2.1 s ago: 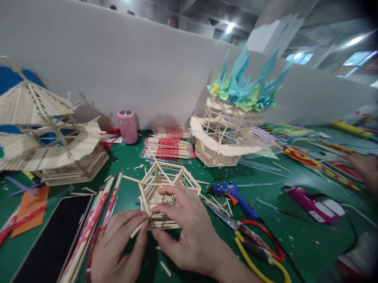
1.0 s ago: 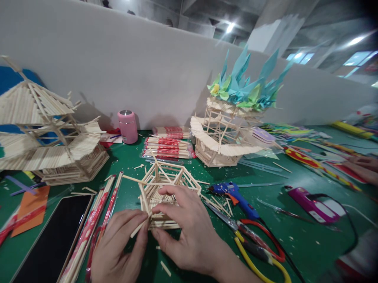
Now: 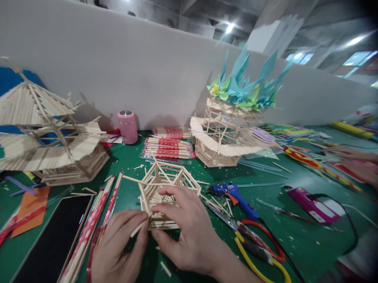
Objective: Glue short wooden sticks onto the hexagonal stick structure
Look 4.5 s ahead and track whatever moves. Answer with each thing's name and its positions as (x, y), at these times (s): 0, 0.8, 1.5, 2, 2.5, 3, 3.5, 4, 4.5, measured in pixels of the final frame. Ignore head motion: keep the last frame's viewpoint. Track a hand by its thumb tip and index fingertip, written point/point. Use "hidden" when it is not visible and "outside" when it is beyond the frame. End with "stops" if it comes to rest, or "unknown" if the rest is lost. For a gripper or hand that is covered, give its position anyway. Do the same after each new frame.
blue hot glue gun: (233, 193) (233, 193) (233, 193) (233, 192) (254, 186) (225, 202) (209, 205) (204, 206) (204, 203)
right hand: (155, 232)/(151, 212) (157, 233)/(152, 205) (241, 192)/(242, 185) (244, 207)/(242, 200) (262, 203)/(257, 198) (226, 222)/(221, 206) (213, 226)/(204, 203) (209, 226)/(201, 209) (209, 221)/(198, 200)

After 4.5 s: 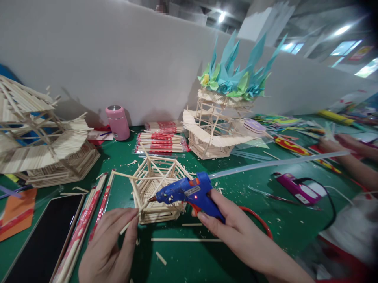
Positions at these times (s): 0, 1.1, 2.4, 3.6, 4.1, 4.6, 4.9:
blue hot glue gun: (191, 193) (190, 194) (190, 190) (202, 183) (232, 176) (223, 181) (220, 182)
right hand: (199, 209)/(190, 191) (199, 213)/(190, 194) (200, 210)/(193, 186) (210, 202)/(204, 183) (240, 186)/(237, 181) (231, 187)/(230, 180) (191, 205)/(184, 191)

